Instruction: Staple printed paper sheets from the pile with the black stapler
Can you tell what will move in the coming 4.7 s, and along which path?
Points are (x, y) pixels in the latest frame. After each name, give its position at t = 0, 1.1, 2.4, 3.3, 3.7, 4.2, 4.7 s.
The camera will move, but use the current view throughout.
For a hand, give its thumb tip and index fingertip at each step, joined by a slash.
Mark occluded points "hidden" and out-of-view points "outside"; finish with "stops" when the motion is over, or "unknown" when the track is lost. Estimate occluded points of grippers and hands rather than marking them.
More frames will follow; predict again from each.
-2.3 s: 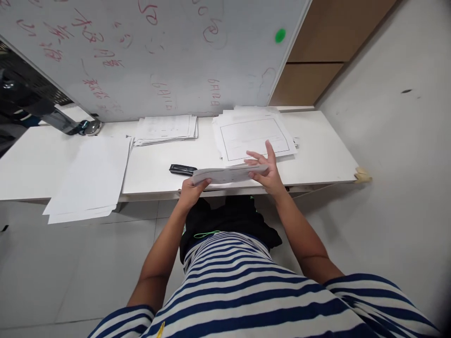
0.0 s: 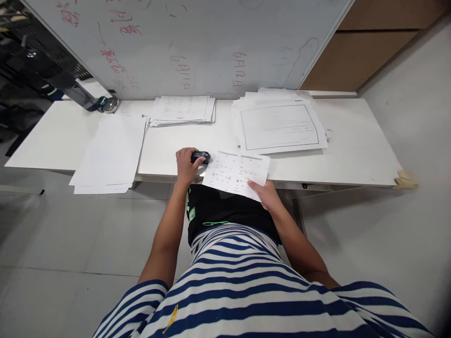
small sheets with printed diagrams: (236, 175) (224, 174) (205, 143) (178, 109) stops
large sheets with printed border: (279, 125) (279, 125) (279, 125) (279, 125) (282, 120) (302, 108) (248, 142)
left hand: (203, 157)/(199, 153) (203, 157)/(201, 154) (205, 157)/(201, 151) (202, 155)/(199, 151) (201, 154)/(198, 151) (218, 164)/(220, 147) (219, 157)/(222, 151)
right hand: (248, 181)/(248, 177) (235, 180)/(234, 177) (225, 150)/(223, 140) (249, 155)/(259, 128) (280, 140)/(275, 129) (321, 154)/(310, 137) (278, 171)/(277, 159)

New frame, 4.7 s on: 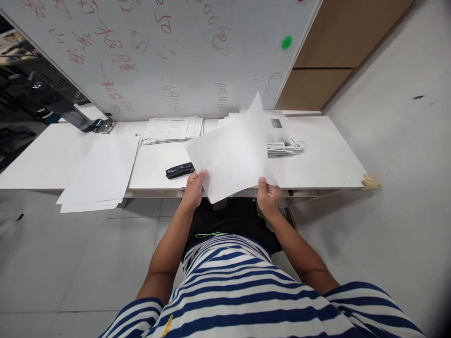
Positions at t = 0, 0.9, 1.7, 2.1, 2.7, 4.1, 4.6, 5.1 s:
black stapler: (180, 171) (180, 171) (185, 168) (185, 170) (185, 171) (191, 171) (187, 172) (187, 172)
large sheets with printed border: (231, 155) (239, 155) (245, 184) (235, 184) (238, 186) (222, 194) (264, 184) (224, 178)
left hand: (206, 169)/(209, 164) (201, 168)/(204, 163) (188, 169)/(185, 165) (189, 172)/(187, 167) (189, 173)/(188, 168) (198, 158)/(190, 148) (193, 158)/(179, 144) (175, 176)/(181, 176)
right hand: (259, 180)/(258, 169) (265, 167)/(267, 168) (280, 183)/(279, 183) (266, 185)/(265, 184) (270, 187)/(268, 184) (250, 191)/(248, 195) (297, 180)/(295, 183) (292, 169)/(288, 161)

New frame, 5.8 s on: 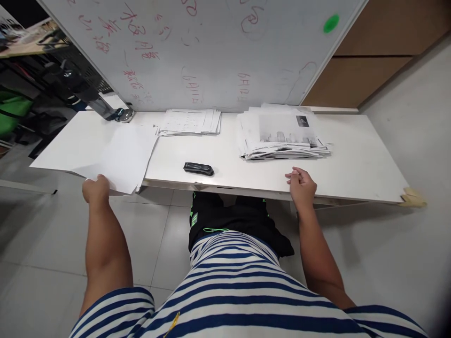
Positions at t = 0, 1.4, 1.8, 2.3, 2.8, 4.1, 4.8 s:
small sheets with printed photo: (285, 127) (285, 127) (285, 127) (287, 121) (274, 122) (249, 162) (254, 164)
left hand: (106, 173)/(102, 177) (261, 302)/outside (252, 165)/(246, 154) (248, 163)/(242, 151) (235, 152)/(228, 142) (237, 158)/(232, 151) (238, 167)/(236, 166)
right hand: (294, 171)/(291, 167) (297, 170)/(293, 168) (264, 141)/(269, 130) (268, 138)/(266, 135) (268, 140)/(269, 152) (258, 162)/(258, 155) (258, 172)/(259, 166)

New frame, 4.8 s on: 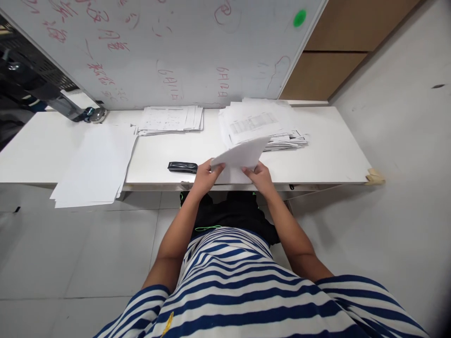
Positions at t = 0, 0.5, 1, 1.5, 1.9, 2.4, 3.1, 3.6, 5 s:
black stapler: (183, 167) (183, 167) (187, 168) (191, 172) (197, 171) (185, 171) (193, 171) (194, 170) (192, 166)
small sheets with printed photo: (238, 158) (242, 157) (231, 185) (221, 188) (221, 186) (219, 186) (229, 179) (249, 165) (184, 128)
left hand: (224, 162)/(222, 162) (231, 168)/(227, 166) (189, 170)/(186, 161) (196, 177)/(194, 167) (200, 151)/(199, 148) (209, 155)/(204, 150) (192, 164)/(190, 158) (190, 168)/(188, 163) (179, 149)/(188, 160)
right hand: (244, 166)/(245, 161) (250, 180)/(250, 174) (246, 190)/(246, 189) (236, 191)/(235, 190) (238, 186)/(237, 184) (240, 185)/(239, 181) (246, 177)/(245, 176) (265, 171)/(268, 165) (252, 165)/(252, 160)

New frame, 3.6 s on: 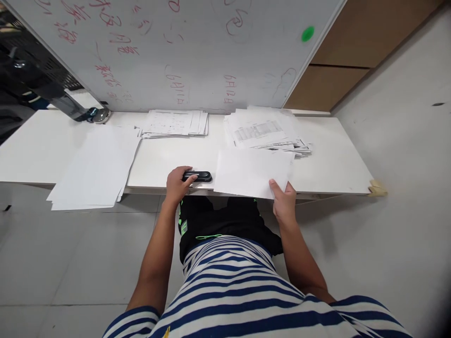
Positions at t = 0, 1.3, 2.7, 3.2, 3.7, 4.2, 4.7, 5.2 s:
small sheets with printed photo: (253, 173) (190, 134) (166, 124) stops
left hand: (193, 174)/(191, 169) (184, 155)/(192, 166) unknown
right hand: (270, 179)/(272, 173) (256, 173)/(256, 168) (254, 172)/(254, 168) (255, 172)/(254, 168) (255, 158)/(254, 153) (248, 139)/(248, 136) (241, 150)/(246, 138) (260, 131)/(256, 140)

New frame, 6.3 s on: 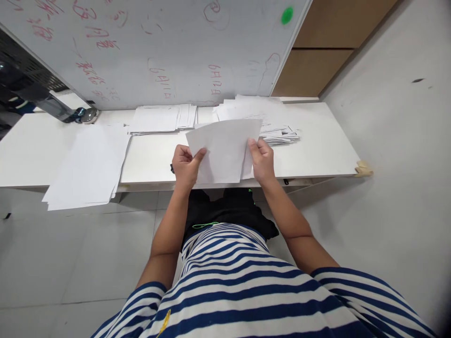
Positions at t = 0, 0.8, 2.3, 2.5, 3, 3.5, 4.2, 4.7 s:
black stapler: (173, 168) (173, 168) (194, 163) (192, 163) (199, 161) (199, 162) (193, 161) (184, 159)
small sheets with printed table: (223, 150) (224, 158) (226, 174) (221, 177) (220, 177) (220, 177) (227, 173) (233, 172)
left hand: (204, 148)/(190, 157) (217, 158)/(209, 157) (199, 170)/(197, 162) (198, 163)/(195, 151) (212, 144)/(208, 143) (216, 149)/(209, 146) (200, 169)/(196, 162) (193, 161)/(189, 157)
right hand: (250, 141)/(243, 144) (233, 157)/(239, 145) (241, 181)/(242, 187) (236, 183)/(236, 188) (242, 180)/(239, 183) (240, 182)/(238, 184) (246, 176)/(246, 180) (254, 175)/(253, 174)

